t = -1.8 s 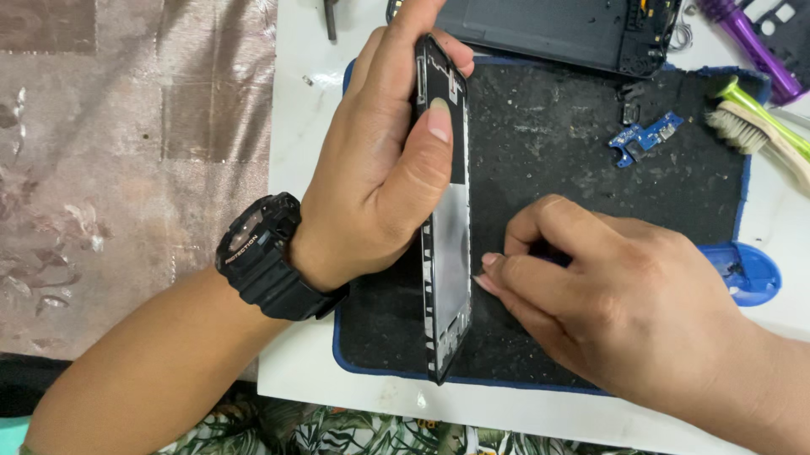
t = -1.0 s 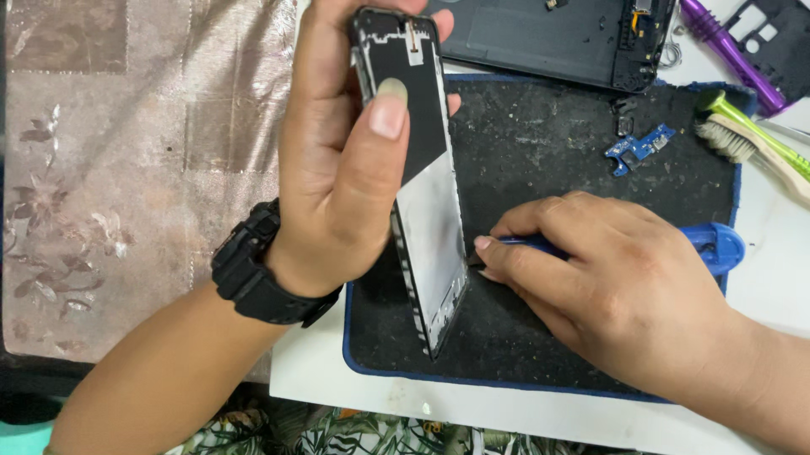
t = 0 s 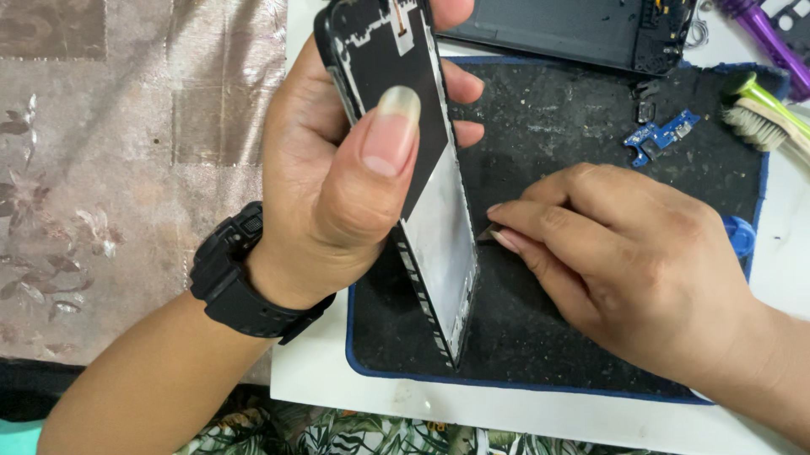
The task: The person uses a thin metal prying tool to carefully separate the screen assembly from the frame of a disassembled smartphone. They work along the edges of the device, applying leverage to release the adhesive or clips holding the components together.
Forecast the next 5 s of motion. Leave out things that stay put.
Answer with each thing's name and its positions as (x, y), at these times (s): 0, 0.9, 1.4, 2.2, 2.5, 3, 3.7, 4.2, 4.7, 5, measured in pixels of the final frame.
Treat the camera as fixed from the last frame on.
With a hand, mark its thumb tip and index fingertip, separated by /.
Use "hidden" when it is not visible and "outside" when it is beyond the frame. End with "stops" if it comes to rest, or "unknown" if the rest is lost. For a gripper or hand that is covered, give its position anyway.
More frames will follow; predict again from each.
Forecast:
black and silver phone frame: (420, 183) (413, 174) (415, 181) (410, 177) (413, 176) (419, 177) (387, 163) (396, 154) (408, 170) (393, 159)
blue-handled prying knife: (614, 235) (620, 241) (612, 238) (617, 242) (620, 247) (633, 255) (634, 205) (633, 209) (652, 212) (659, 183)
left hand: (393, 129)/(417, 79) (385, 120)/(413, 72) (377, 119)/(407, 75) (381, 125)/(401, 79) (375, 135)/(397, 91) (415, 151)/(408, 76) (366, 162)/outside (352, 146)/(367, 34) (415, 293)/outside (370, 229)/outside
right hand: (507, 245)/(500, 217) (506, 253)/(497, 229) (501, 248)/(500, 225) (510, 252)/(500, 239) (504, 256)/(501, 238) (529, 280)/(494, 227) (517, 221)/(510, 191) (510, 217)/(508, 188) (513, 223)/(512, 203) (553, 202)/(541, 163)

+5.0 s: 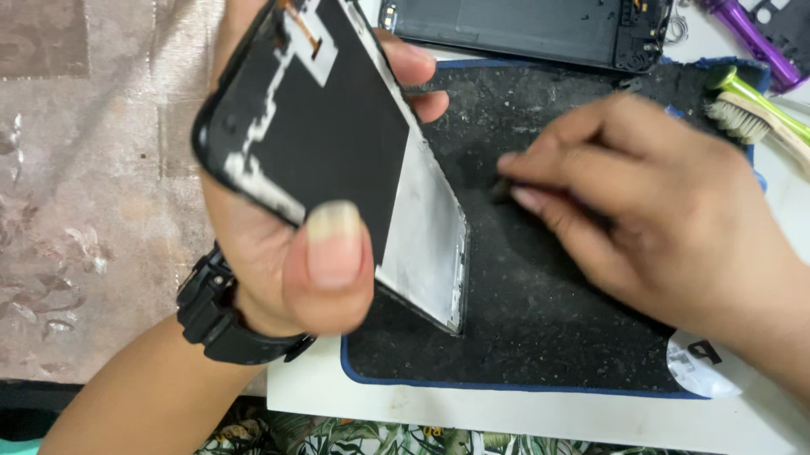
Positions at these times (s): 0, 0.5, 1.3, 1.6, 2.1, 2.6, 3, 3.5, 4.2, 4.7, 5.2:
black and silver phone frame: (367, 171) (365, 156) (360, 149) (366, 150) (364, 156) (356, 157) (379, 147) (370, 140) (420, 222) (431, 276) (389, 188)
blue-handled prying knife: (630, 183) (613, 208) (610, 212) (612, 215) (635, 246) (639, 187) (621, 188) (626, 195) (627, 170) (624, 175) (680, 140)
left hand: (340, 236)/(304, 3) (311, 119)/(329, 47) (300, 113)/(332, 33) (303, 121)/(330, 33) (318, 166)/outside (340, 271)/outside (395, 266)/outside (415, 262)/outside (477, 404)/outside (502, 342)/(502, 130) (474, 340)/outside
right hand: (532, 206)/(518, 169) (509, 237)/(494, 219) (512, 241)/(494, 224) (518, 243)/(496, 224) (520, 292)/(483, 227) (532, 216)/(515, 186) (528, 220)/(500, 190) (545, 242)/(504, 196) (531, 200)/(510, 178) (539, 209)/(494, 165) (545, 148)/(553, 107)

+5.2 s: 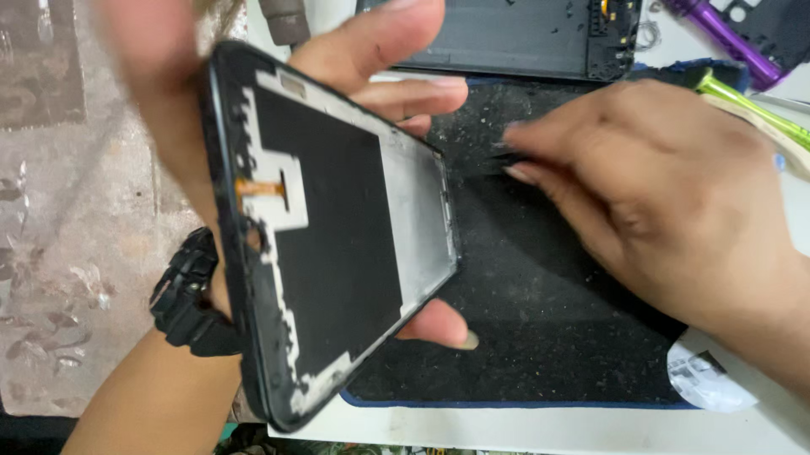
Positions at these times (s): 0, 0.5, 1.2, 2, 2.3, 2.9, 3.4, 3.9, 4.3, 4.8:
black and silver phone frame: (352, 225) (375, 226) (377, 229) (375, 232) (376, 221) (384, 214) (377, 200) (395, 196) stops
blue-handled prying knife: (639, 162) (645, 157) (613, 170) (604, 181) (605, 197) (615, 178) (614, 173) (604, 173) (605, 172) (618, 174)
left hand: (444, 367)/(386, 52) (443, 354)/(365, 12) (442, 346)/(371, 17) (458, 351)/(360, 22) (448, 275)/(355, 31) (441, 332)/(397, 98) (461, 337)/(421, 49) (467, 326)/(457, 87) (465, 326)/(459, 96) (470, 323)/(454, 128)
right hand: (514, 173)/(517, 136) (560, 201)/(507, 170) (521, 192)/(488, 165) (508, 214)/(475, 171) (517, 247)/(473, 195) (535, 214)/(496, 184) (511, 186)/(499, 164) (511, 181)/(489, 160) (513, 178)/(488, 159) (518, 204)/(485, 160)

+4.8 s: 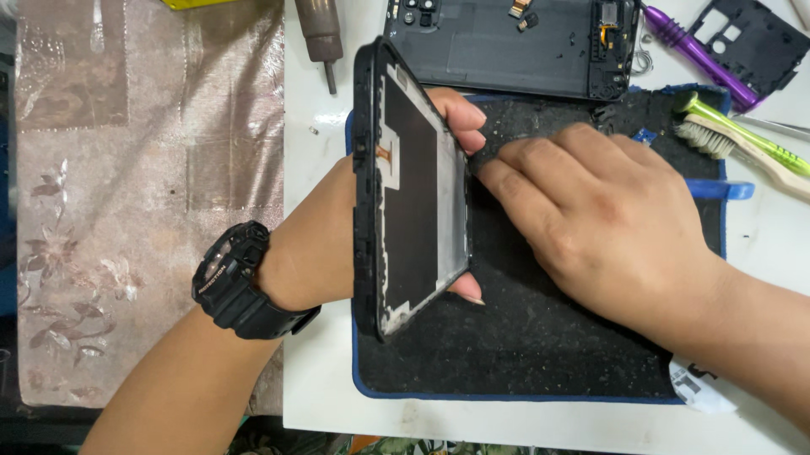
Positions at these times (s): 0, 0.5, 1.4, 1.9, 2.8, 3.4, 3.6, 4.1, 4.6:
black and silver phone frame: (415, 192) (417, 193) (409, 203) (413, 204) (414, 199) (418, 287) (426, 294) (421, 287) (423, 286)
blue-handled prying knife: (613, 178) (615, 203) (607, 185) (604, 183) (627, 205) (632, 196) (622, 200) (603, 210) (606, 208)
left hand: (476, 313)/(467, 133) (479, 307)/(470, 136) (481, 306)/(468, 101) (486, 304)/(470, 101) (480, 291)/(469, 115) (488, 260)/(467, 149) (479, 257)/(453, 164) (481, 244)/(456, 138) (482, 240)/(458, 134)
right hand: (521, 205)/(492, 164) (529, 241)/(497, 197) (522, 200)/(503, 178) (522, 194)/(495, 171) (542, 232)/(516, 206) (538, 207)/(528, 176) (532, 222)/(516, 193) (534, 234)/(499, 201) (534, 239)/(505, 210)

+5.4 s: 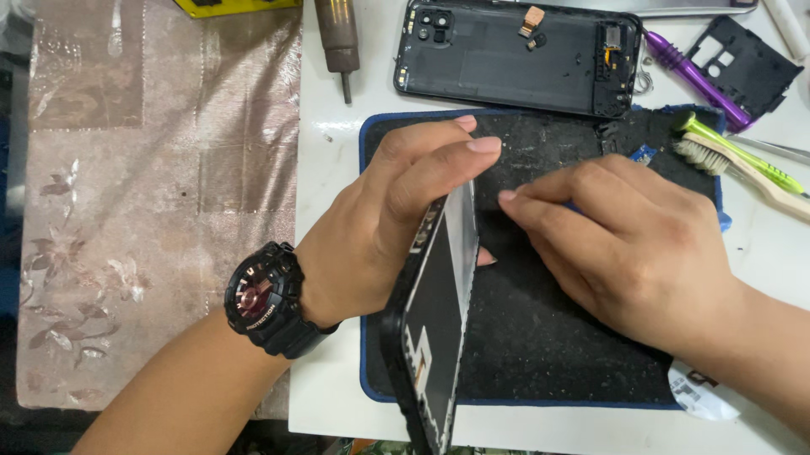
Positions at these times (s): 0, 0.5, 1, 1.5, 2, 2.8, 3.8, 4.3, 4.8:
blue-handled prying knife: (610, 212) (603, 204) (601, 204) (603, 204) (603, 215) (606, 218) (632, 209) (613, 205) (611, 222)
left hand: (490, 255)/(472, 153) (489, 250)/(474, 150) (492, 254)/(471, 152) (490, 251)/(470, 163) (490, 244)/(473, 162) (480, 251)/(491, 194) (488, 280)/(488, 207) (485, 262)/(502, 218) (488, 266)/(502, 216)
right hand: (531, 224)/(512, 204) (520, 208)/(509, 193) (517, 208)/(505, 193) (521, 208)/(505, 191) (526, 242)/(498, 198) (536, 248)/(501, 216) (544, 215)/(531, 191) (532, 220)/(508, 193) (525, 243)/(509, 213)

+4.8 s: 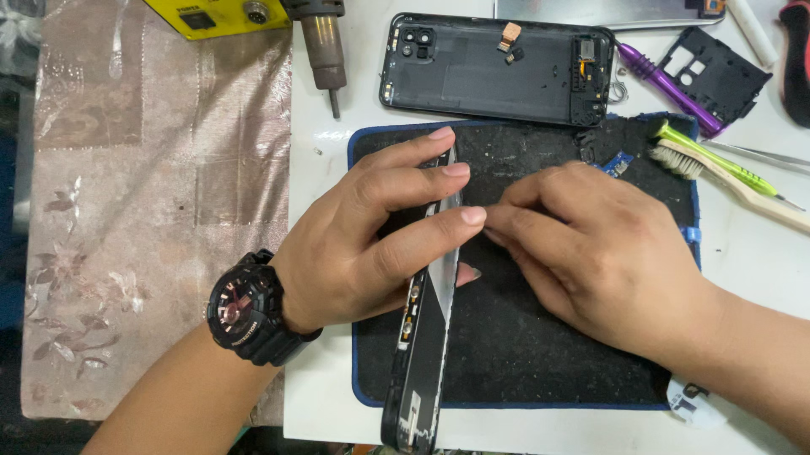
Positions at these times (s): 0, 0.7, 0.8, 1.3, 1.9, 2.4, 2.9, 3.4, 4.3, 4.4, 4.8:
black and silver phone frame: (428, 301) (433, 306) (432, 307) (436, 307) (427, 297) (428, 299) (435, 303) (436, 311) (448, 324) stops
blue-handled prying knife: (587, 225) (592, 217) (588, 214) (583, 215) (580, 213) (581, 215) (594, 219) (588, 225) (583, 211) (582, 214) (585, 206)
left hand: (472, 269)/(479, 220) (468, 273)/(466, 244) (470, 266)/(468, 243) (471, 269)/(469, 246) (469, 267)/(459, 226) (469, 270)/(458, 226) (472, 259)/(465, 232) (472, 266)/(457, 249) (442, 262)/(475, 259) (440, 266)/(483, 255) (366, 429)/(479, 276)
right hand: (508, 247)/(491, 218) (509, 219)/(495, 195) (504, 218)/(492, 197) (506, 224)/(487, 200) (505, 214)/(487, 194) (515, 220)/(489, 194) (513, 243)/(487, 199) (521, 249)/(486, 217) (513, 235)/(487, 208) (514, 233)/(490, 209) (508, 226)/(494, 200)

